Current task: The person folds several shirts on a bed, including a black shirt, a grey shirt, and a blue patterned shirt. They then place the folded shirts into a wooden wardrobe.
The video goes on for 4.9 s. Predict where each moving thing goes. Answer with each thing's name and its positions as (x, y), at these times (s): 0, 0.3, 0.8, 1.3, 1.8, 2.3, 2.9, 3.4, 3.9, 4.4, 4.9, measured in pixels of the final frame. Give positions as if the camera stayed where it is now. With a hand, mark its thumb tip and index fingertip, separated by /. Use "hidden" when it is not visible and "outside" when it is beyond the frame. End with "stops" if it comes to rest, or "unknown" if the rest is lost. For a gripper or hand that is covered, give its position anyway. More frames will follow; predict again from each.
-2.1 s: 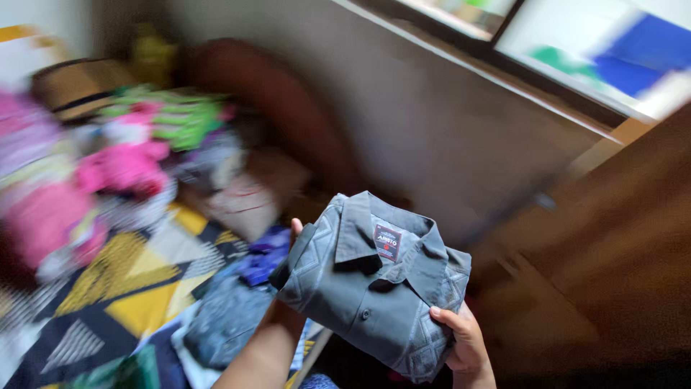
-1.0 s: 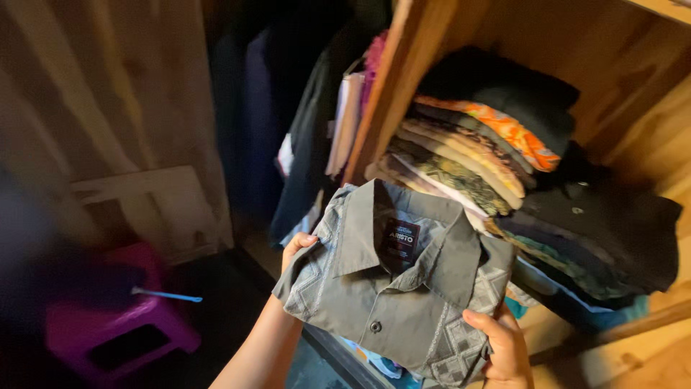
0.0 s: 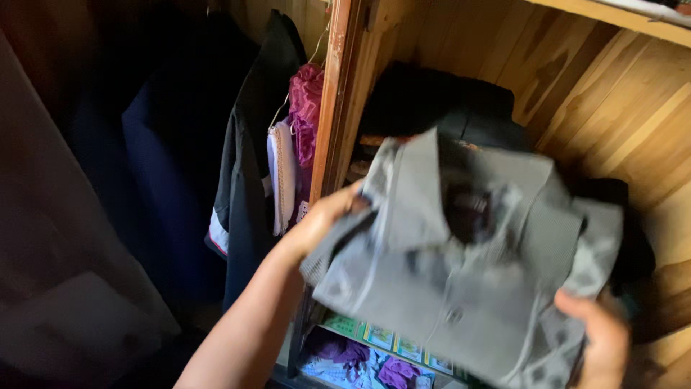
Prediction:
grey collared shirt: (466, 259) (494, 179) (497, 151) (506, 140) (477, 129) (461, 119) (465, 116) (468, 118) (452, 118) (441, 128) (441, 128)
left hand: (358, 214)/(373, 193) (378, 121)/(406, 116) (417, 106)/(433, 106) (414, 90)/(438, 84) (399, 109)/(413, 109) (399, 147)/(392, 128) (439, 154)/(435, 89) (425, 156)/(420, 112) (438, 178)/(461, 123) (442, 201)/(424, 151) (429, 211)/(402, 170)
right hand: (568, 296)/(563, 268) (591, 185)/(574, 187) (586, 154)/(560, 149) (577, 160)/(586, 129) (552, 155)/(548, 143) (542, 156)/(551, 140) (488, 171)/(510, 118) (501, 176)/(501, 131) (456, 178)/(477, 130) (460, 179)/(483, 131) (429, 213)/(473, 179)

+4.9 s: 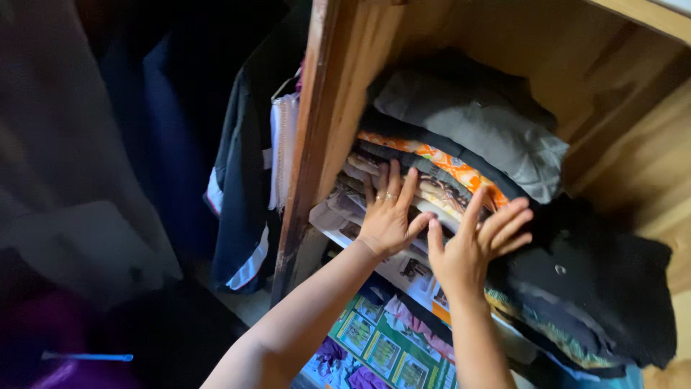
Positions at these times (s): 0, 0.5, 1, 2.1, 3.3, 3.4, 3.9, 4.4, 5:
left hand: (433, 217)/(410, 168) (312, 350)/(292, 322) outside outside outside outside unknown
right hand: (431, 219)/(486, 189) (293, 381)/(296, 328) outside outside outside outside unknown

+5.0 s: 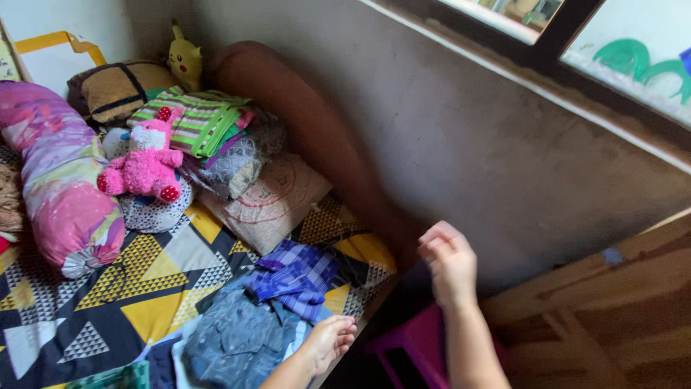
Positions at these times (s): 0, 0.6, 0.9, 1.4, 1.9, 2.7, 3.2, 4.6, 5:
blue patterned shirt: (238, 344) (238, 344) (238, 344) (252, 337) (256, 330) (255, 356) (253, 354) (260, 355) (261, 358)
left hand: (347, 322)/(351, 321) (267, 382)/(252, 366) (253, 373)/(238, 344) (264, 340)/(246, 312) (228, 324)/(217, 310) (205, 356)/(193, 331) (235, 350)/(226, 326) (219, 314)/(211, 308) (219, 340)/(205, 332)
right hand: (432, 243)/(429, 233) (288, 388)/(286, 377) outside/(287, 378) (273, 341)/(296, 320) (280, 322)/(287, 314) (279, 340)/(297, 317) (239, 336)/(253, 315) (288, 317)/(296, 304) (284, 339)/(307, 325)

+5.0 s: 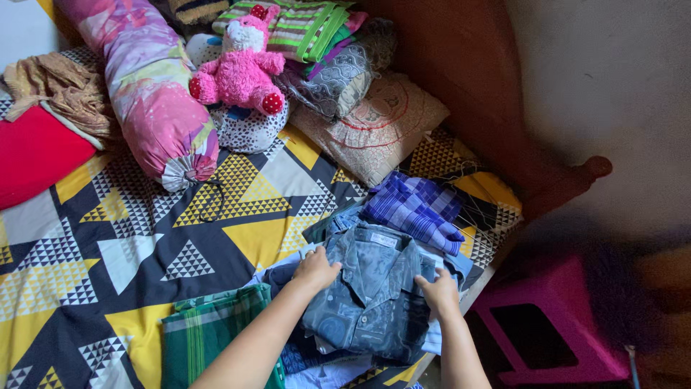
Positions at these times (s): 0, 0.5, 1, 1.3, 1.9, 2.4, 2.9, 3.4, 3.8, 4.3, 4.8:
blue patterned shirt: (369, 294) (371, 295) (367, 292) (345, 295) (369, 298) (373, 297) (370, 300) (366, 296) (382, 273) (380, 268) (394, 260)
left hand: (339, 265)/(320, 253) (340, 285)/(334, 271) (345, 256)/(336, 246) (340, 240)/(354, 251) (335, 248)/(350, 252) (336, 241)/(344, 248) (366, 244)/(368, 234) (329, 277)/(314, 267) (333, 253)/(324, 249) (275, 275)/(260, 264) (316, 245)/(306, 236)
right hand: (417, 277)/(441, 266) (406, 298)/(428, 293) (396, 298)/(413, 283) (356, 327)/(348, 288) (413, 283)/(407, 280) (418, 280)/(410, 278) (414, 281)/(419, 280) (420, 290)/(413, 292) (438, 275)/(432, 278) (348, 300)/(369, 261) (417, 252)/(411, 246)

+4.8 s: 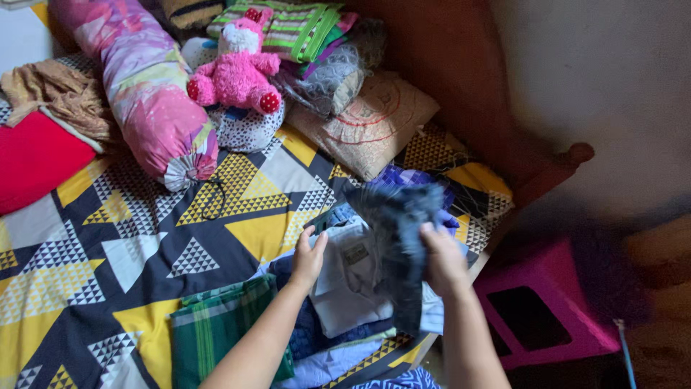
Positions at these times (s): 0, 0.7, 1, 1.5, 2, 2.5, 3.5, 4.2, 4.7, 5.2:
blue patterned shirt: (402, 243) (434, 248) (492, 250) (558, 264) (558, 227) (528, 193) (512, 19) outside (391, 313) (397, 331)
left hand: (324, 234)/(313, 227) (374, 224)/(394, 231) (447, 222)/(470, 235) (500, 214)/(508, 215) outside (471, 140)/(343, 55) unknown
right hand: (423, 236)/(416, 230) (498, 228)/(474, 224) (555, 231)/(534, 228) (571, 221)/(549, 214) (606, 178)/(560, 165) (552, 30)/(536, 17) outside outside (484, 356)/(463, 356) outside

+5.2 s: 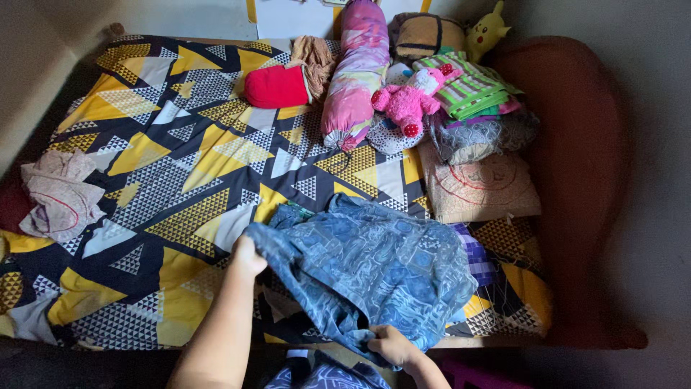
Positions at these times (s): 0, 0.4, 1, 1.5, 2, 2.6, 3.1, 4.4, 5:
blue patterned shirt: (367, 270) (358, 236) (384, 248) (378, 246) (387, 247) (401, 275) (425, 263) (414, 275) (409, 275)
left hand: (261, 223)/(268, 224) (265, 171)/(307, 163) (334, 160)/(393, 184) (315, 139)/(390, 170) (332, 140)/(368, 165) (409, 187)/(422, 201) (415, 237)/(412, 221) (418, 218)/(437, 238) (409, 176)/(444, 184)
right hand: (370, 346)/(361, 344) (374, 325)/(366, 289) (421, 287)/(417, 269) (436, 238)/(431, 229) (478, 226)/(456, 226) (437, 223)/(435, 210) (482, 196)/(479, 197) (472, 211)/(464, 219) (436, 233)/(456, 205)

